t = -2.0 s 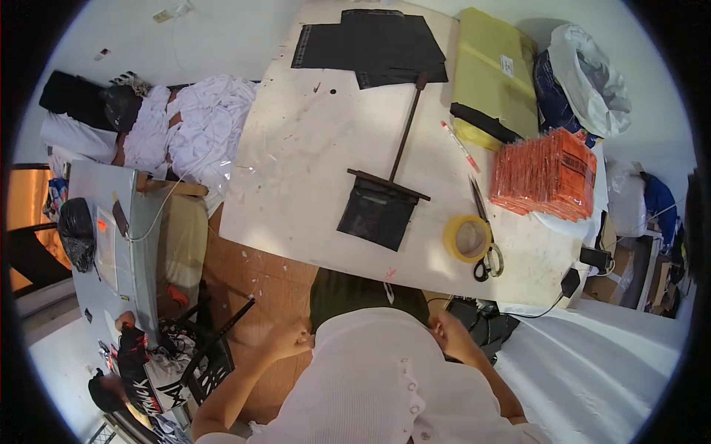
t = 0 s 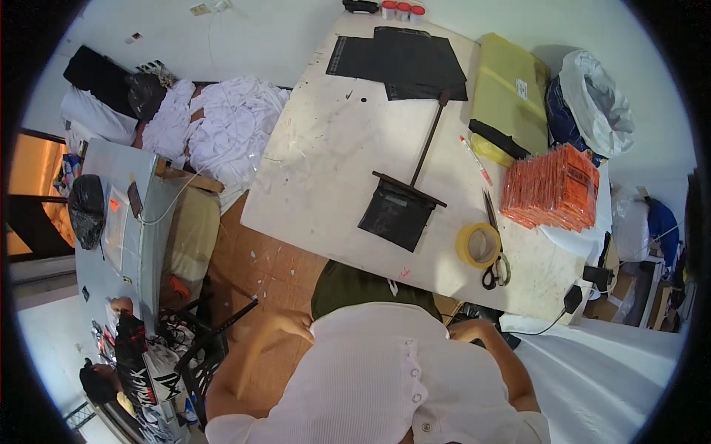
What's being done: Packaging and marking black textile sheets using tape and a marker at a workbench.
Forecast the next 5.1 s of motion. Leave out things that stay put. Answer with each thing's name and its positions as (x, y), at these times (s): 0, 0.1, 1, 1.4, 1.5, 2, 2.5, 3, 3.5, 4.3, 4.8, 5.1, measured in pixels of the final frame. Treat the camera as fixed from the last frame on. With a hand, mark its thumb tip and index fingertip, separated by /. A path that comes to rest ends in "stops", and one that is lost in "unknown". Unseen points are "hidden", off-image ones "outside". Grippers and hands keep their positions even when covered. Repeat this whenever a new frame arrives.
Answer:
yellowish packing tape roll: (479, 245) (479, 245) (479, 245) (480, 239) (476, 243) (445, 245) (444, 240) (441, 240) (451, 240) (460, 238) (476, 240) (474, 244)
left hand: (311, 337)/(312, 331) (316, 328)/(316, 322) (392, 292)/(389, 287) (380, 201)/(387, 189) (394, 215)/(403, 204) (428, 273)/(443, 242) (424, 262)/(426, 255) (415, 250)/(421, 239) (413, 248)/(431, 241) (437, 226)/(443, 224) (465, 214)/(475, 205) (455, 235)/(477, 231)
right hand: (453, 363)/(459, 358) (447, 340)/(453, 335) (455, 231)/(462, 221) (455, 261)/(479, 230) (452, 259)/(474, 224) (428, 281)/(506, 242) (423, 284)/(502, 234) (418, 285)/(494, 237) (428, 272)/(496, 238) (438, 262)/(499, 229) (449, 272)/(522, 233) (445, 276)/(520, 235)

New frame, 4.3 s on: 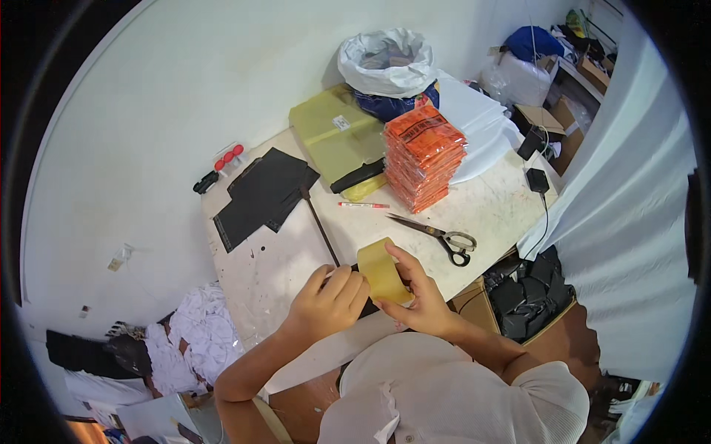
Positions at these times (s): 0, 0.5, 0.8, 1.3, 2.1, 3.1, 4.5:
yellowish packing tape roll: (384, 272) (389, 263) (388, 267) (384, 270) (403, 289) (421, 311) (408, 281)
left hand: (353, 285)/(353, 281) (354, 263)/(350, 253) (363, 280)/(368, 265) (360, 280)/(360, 276) (397, 274)/(394, 268) (411, 315)/(414, 293) (403, 226)/(403, 208)
right hand: (383, 302)/(390, 243) (390, 302)/(403, 227) (389, 307)/(400, 231) (385, 308)/(393, 235) (412, 285)/(412, 273) (425, 285)/(424, 283) (457, 254)/(462, 239)

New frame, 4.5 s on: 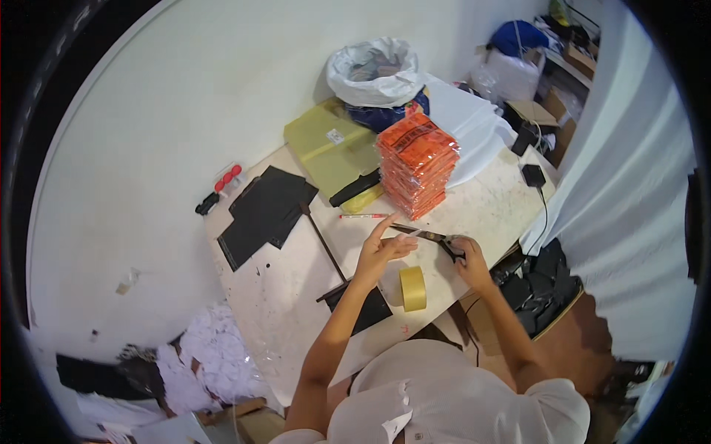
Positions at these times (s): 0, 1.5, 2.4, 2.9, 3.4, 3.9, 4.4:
yellowish packing tape roll: (412, 289) (412, 289) (412, 289) (415, 270) (436, 248) stops
large black-handled scissors: (435, 239) (445, 257) (444, 248) (438, 243) stops
strip of clear tape: (409, 246) (397, 243) hidden hidden (371, 278) (357, 296) (356, 304)
left hand: (400, 234)/(400, 217) (393, 223)/(398, 211) (323, 214)/(349, 201) (310, 241)/(337, 226) (315, 269)/(346, 254) (338, 314)/(344, 305) (343, 317)/(341, 308)
right hand: (457, 257)/(460, 242) (485, 276)/(476, 253) (465, 269)/(463, 254) (422, 293)/(419, 279) (386, 264)/(363, 281) (379, 283)/(371, 268) (369, 289)/(369, 264)

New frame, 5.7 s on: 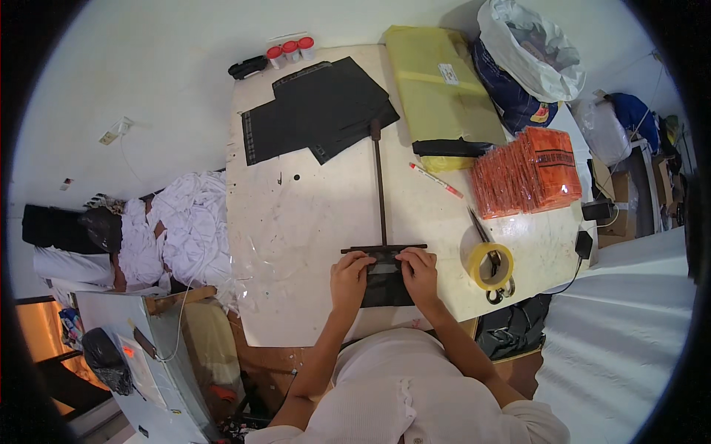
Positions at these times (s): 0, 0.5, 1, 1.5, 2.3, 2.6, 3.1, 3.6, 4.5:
small folded black package: (387, 280) (387, 280) (387, 280) (382, 278) (398, 296) (402, 293) (415, 323) (401, 292) (403, 292)
red and white marker: (437, 181) (437, 181) (437, 181) (437, 181) (459, 209) (484, 282) (509, 352) (485, 299) (434, 276)
left hand: (363, 264)/(371, 258) (362, 267)/(371, 256) (388, 284)/(388, 259) (365, 273)/(341, 253) (389, 286)/(396, 270) (397, 297)/(387, 270) (460, 359)/(446, 372) (383, 272)/(372, 265) (380, 274)/(369, 269)
right hand: (404, 261)/(401, 257) (400, 266)/(395, 256) (389, 286)/(389, 260) (387, 248)/(388, 233) (453, 218)/(460, 216) (469, 274)/(467, 276) (505, 338)/(498, 347) (469, 283)/(464, 282) (416, 272)/(417, 269)

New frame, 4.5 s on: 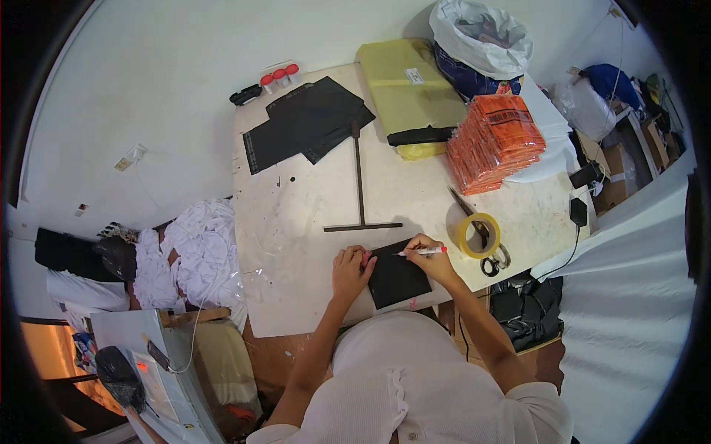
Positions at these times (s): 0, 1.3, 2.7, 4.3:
small folded black package: (398, 274) (397, 275) (408, 264) hidden
red and white marker: (423, 252) (422, 257) (480, 248) hidden
left hand: (374, 259)/(364, 257) (373, 259)/(364, 256) (382, 250)/(365, 251) (559, 307)/(549, 324)
right hand: (406, 252)/(408, 250) (406, 256)/(413, 254) (456, 241)/(463, 230) (501, 355)/(498, 357)

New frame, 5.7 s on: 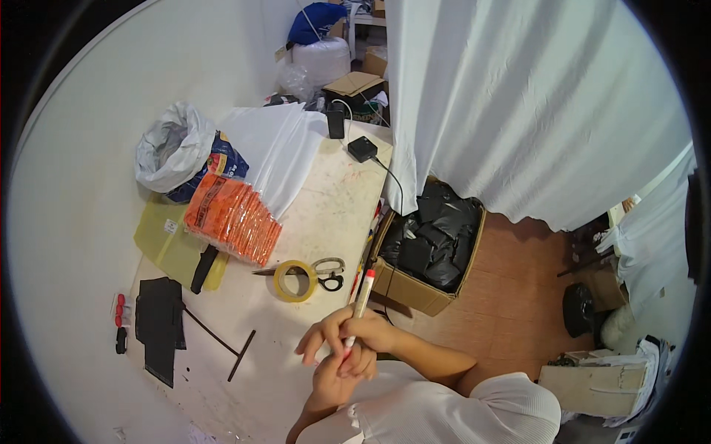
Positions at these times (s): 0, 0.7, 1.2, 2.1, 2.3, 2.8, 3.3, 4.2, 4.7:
T-shaped metal tool: (219, 340) (219, 340) (219, 340) (203, 308) (202, 315) stops
red and white marker: (359, 310) (223, 349) (248, 292) stops
flat black mailer bag: (159, 350) (159, 350) (159, 350) (150, 336) (146, 352) (210, 395) (278, 366) (284, 364) (287, 349)
left hand: (341, 344)/(346, 369) (247, 372)/(274, 392) (267, 381)/(267, 377) (153, 367)/(152, 370) (142, 377)/(141, 374) (173, 405)/(176, 403) (233, 372)/(230, 367) (229, 358)/(228, 355) (211, 407)/(208, 406)
right hand: (341, 332)/(344, 343) (235, 358)/(232, 359) (248, 295)/(255, 283) (231, 335)/(214, 324) (213, 332)/(194, 313) (212, 362)/(205, 361) (265, 336)/(259, 333) (276, 341)/(266, 338) (281, 319)/(277, 316)

